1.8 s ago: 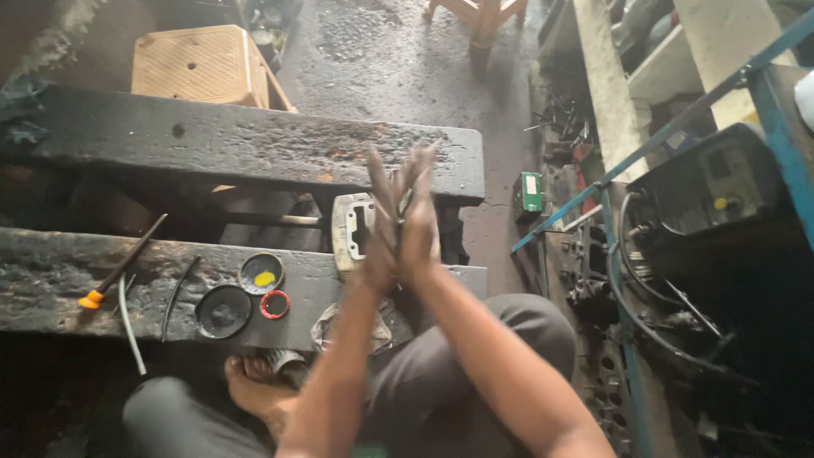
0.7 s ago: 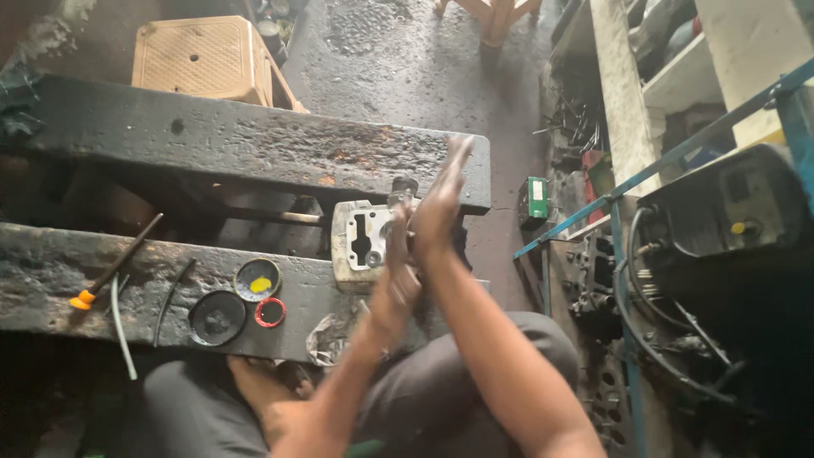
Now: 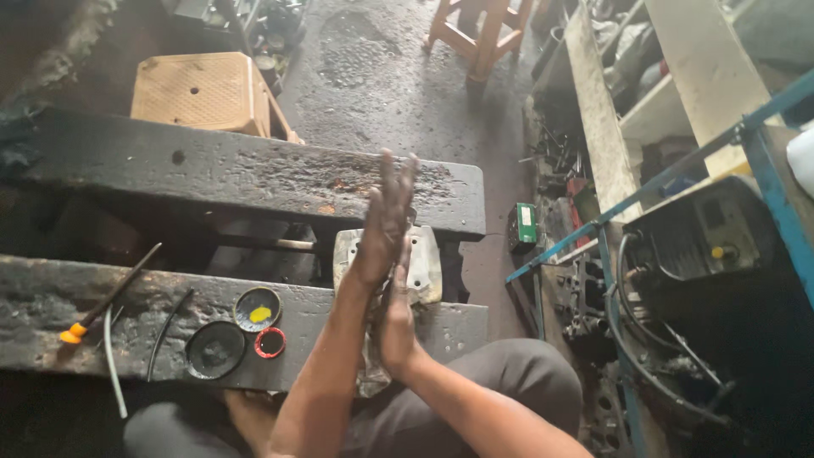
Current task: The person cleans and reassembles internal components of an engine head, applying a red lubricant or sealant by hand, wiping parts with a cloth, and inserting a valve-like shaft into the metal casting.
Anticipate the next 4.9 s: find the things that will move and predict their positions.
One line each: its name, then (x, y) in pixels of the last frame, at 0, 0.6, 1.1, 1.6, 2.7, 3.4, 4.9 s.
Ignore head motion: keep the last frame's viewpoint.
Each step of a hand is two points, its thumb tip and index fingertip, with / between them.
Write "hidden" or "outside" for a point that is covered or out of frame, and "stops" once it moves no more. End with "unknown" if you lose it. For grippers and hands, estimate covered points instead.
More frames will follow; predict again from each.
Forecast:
thin valve lapping stick: (419, 253) (417, 255) (419, 258) (413, 247) (398, 258) (404, 261) hidden
left hand: (378, 210)/(385, 165) (420, 303)/(409, 243) (437, 297)/(410, 233) (419, 264)/(410, 213) (327, 322)/(334, 304) (327, 320)/(340, 303) (374, 206)/(399, 165)
right hand: (418, 253)/(421, 224) (460, 199)/(468, 175) (469, 191)/(478, 167) (449, 204)/(459, 177) (412, 248)/(414, 276) (430, 245)/(431, 275) (426, 237)/(436, 203)

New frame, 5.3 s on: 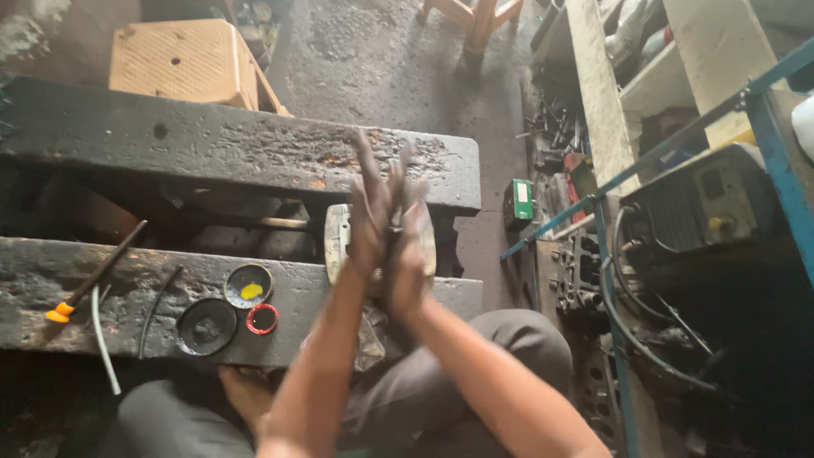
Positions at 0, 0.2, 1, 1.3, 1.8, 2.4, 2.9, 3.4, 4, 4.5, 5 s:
thin valve lapping stick: (393, 232) (402, 244) (392, 241) (390, 249) (389, 249) (393, 249) (393, 249) (393, 242) (392, 243) (391, 247) (390, 251)
left hand: (383, 217)/(375, 161) (394, 271)/(390, 211) (249, 364)/(233, 326) (272, 369)/(259, 323) (292, 361)/(273, 321) (294, 359)/(274, 320) (358, 313)/(341, 260) (395, 281)/(383, 224) (377, 288)/(348, 243) (378, 367)/(370, 354) (369, 351)/(362, 334)
right hand: (418, 212)/(431, 177) (435, 190)/(450, 157) (407, 251)/(393, 225) (410, 248)/(410, 235) (407, 252)/(406, 239) (410, 249)/(407, 236) (404, 252)/(401, 232) (415, 247)/(420, 236) (410, 246)/(409, 232) (410, 250)/(404, 226) (406, 251)/(402, 230)

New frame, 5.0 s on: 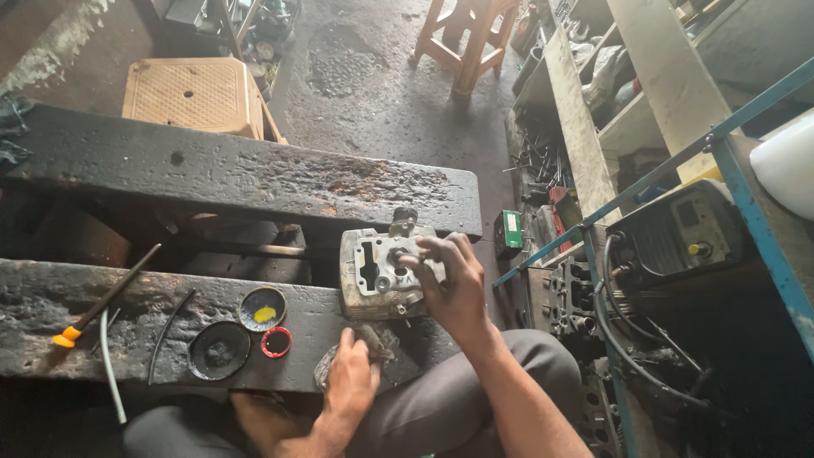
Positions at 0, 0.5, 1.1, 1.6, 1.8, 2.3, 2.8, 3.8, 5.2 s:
thin valve lapping stick: (406, 260) (404, 251) (417, 249) (416, 253) (417, 256) (421, 263) (426, 252) (392, 247) (405, 250)
left hand: (373, 364)/(366, 347) (379, 358)/(374, 337) (417, 287)/(413, 220) (420, 263)/(413, 216) (381, 239)/(406, 200) (419, 248)/(410, 199) (425, 279)/(415, 224) (382, 238)/(372, 202) (351, 255)/(335, 218)
right hand: (420, 260)/(418, 239) (406, 250)/(423, 225) (462, 179)/(463, 158) (460, 191)/(468, 163) (421, 228)/(426, 199) (446, 209)/(455, 184) (438, 197)/(467, 174) (514, 198)/(482, 202) (410, 251)/(414, 240)

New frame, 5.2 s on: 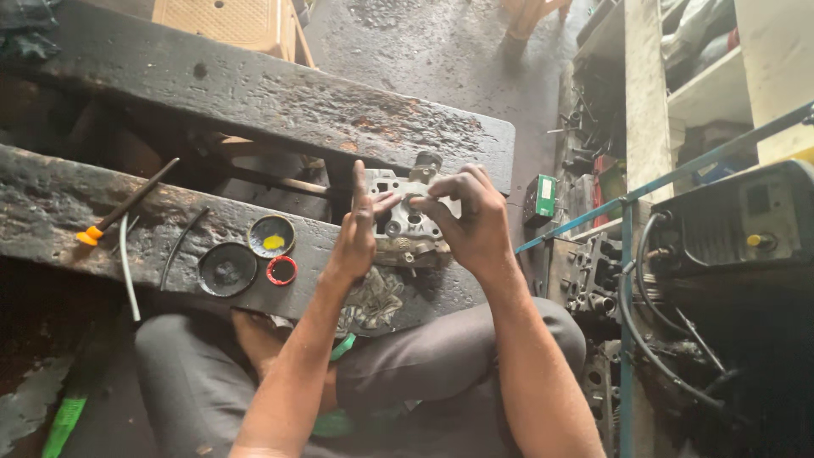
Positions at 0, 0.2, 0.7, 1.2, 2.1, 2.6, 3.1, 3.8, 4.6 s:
thin valve lapping stick: (420, 200) (418, 201) (417, 201) (420, 201) (414, 204) (417, 211) (436, 203) hidden hidden
crumpled dirty grey rag: (370, 302) (370, 302) (370, 302) (370, 302) (351, 306) (369, 302) stops
left hand: (364, 200)/(353, 161) (370, 200)/(358, 164) (371, 203)/(365, 165) (374, 199)/(364, 163) (385, 309)/(371, 276) (393, 301)/(365, 258) (473, 274)/(446, 194) (413, 178)/(435, 157) (392, 156)/(413, 117)
right hand: (425, 203)/(431, 191) (427, 200)/(424, 187) (434, 198)/(418, 181) (430, 199)/(430, 189) (426, 200)/(421, 194) (477, 159)/(455, 153) (514, 125)/(522, 100) (465, 177)/(470, 155) (452, 173)/(452, 147)

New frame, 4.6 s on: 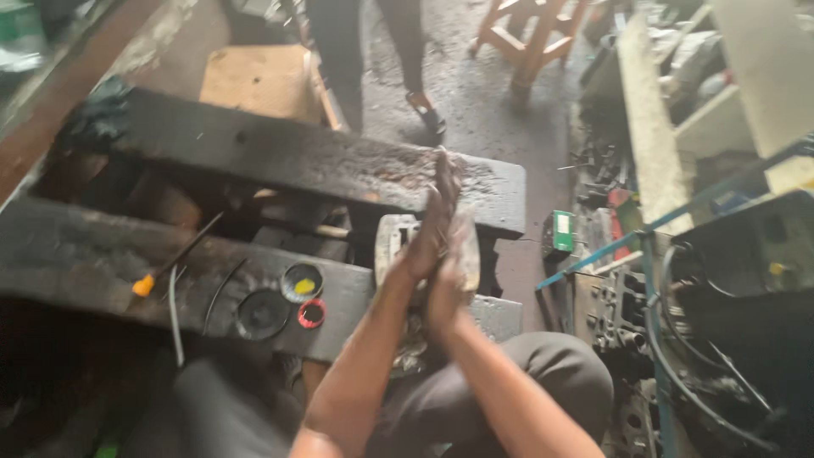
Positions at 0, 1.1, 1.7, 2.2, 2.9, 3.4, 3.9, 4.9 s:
thin valve lapping stick: hidden (451, 239) (454, 242) (452, 243) (449, 240) (449, 240) (453, 247) (459, 257)
left hand: (424, 201)/(443, 163) (341, 288)/(352, 270) (326, 287)/(354, 277) (287, 286)/(332, 280) (238, 304)/(296, 360) (310, 281)/(351, 304) (461, 261)/(476, 243) (458, 257)/(451, 252)
right hand: (481, 215)/(480, 189) (479, 204)/(473, 244) (480, 204)/(476, 242) (476, 208)/(477, 250) (521, 223)/(509, 287) (594, 242)/(568, 175) (504, 231)/(512, 217) (518, 224)/(482, 251)

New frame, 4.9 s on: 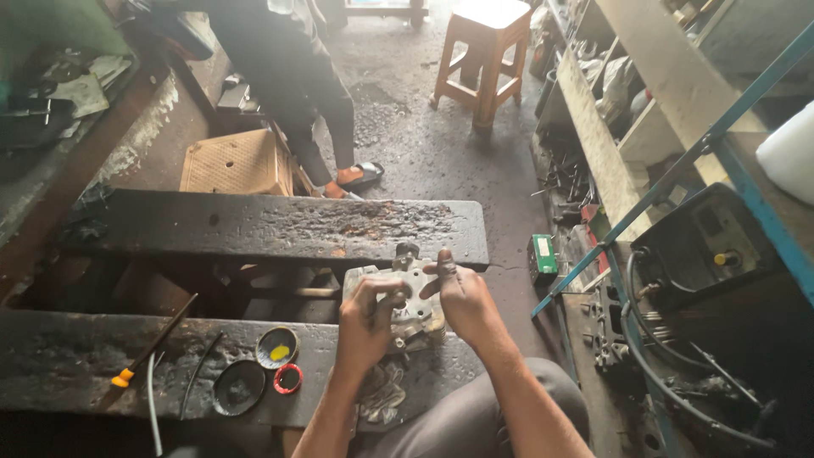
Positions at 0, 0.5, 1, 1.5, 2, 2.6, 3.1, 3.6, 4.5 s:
thin valve lapping stick: (399, 294) (397, 292) (397, 295) (395, 296) (396, 290) (396, 290) (389, 287) (387, 289) (377, 303)
left hand: (401, 294)/(391, 291) (393, 296)/(392, 290) (395, 296)/(396, 286) (402, 297)/(399, 290) (377, 308)/(345, 276) (239, 351)/(264, 318) (357, 267)/(372, 221) (344, 246)/(369, 214) (357, 275)/(372, 235)
right hand: (444, 250)/(425, 283) (462, 240)/(438, 293) (409, 286)/(414, 295) (416, 276)/(422, 265) (463, 246)/(457, 223) (542, 237)/(515, 216) (406, 259)/(396, 242) (408, 266)/(407, 240) (404, 256)/(414, 226)

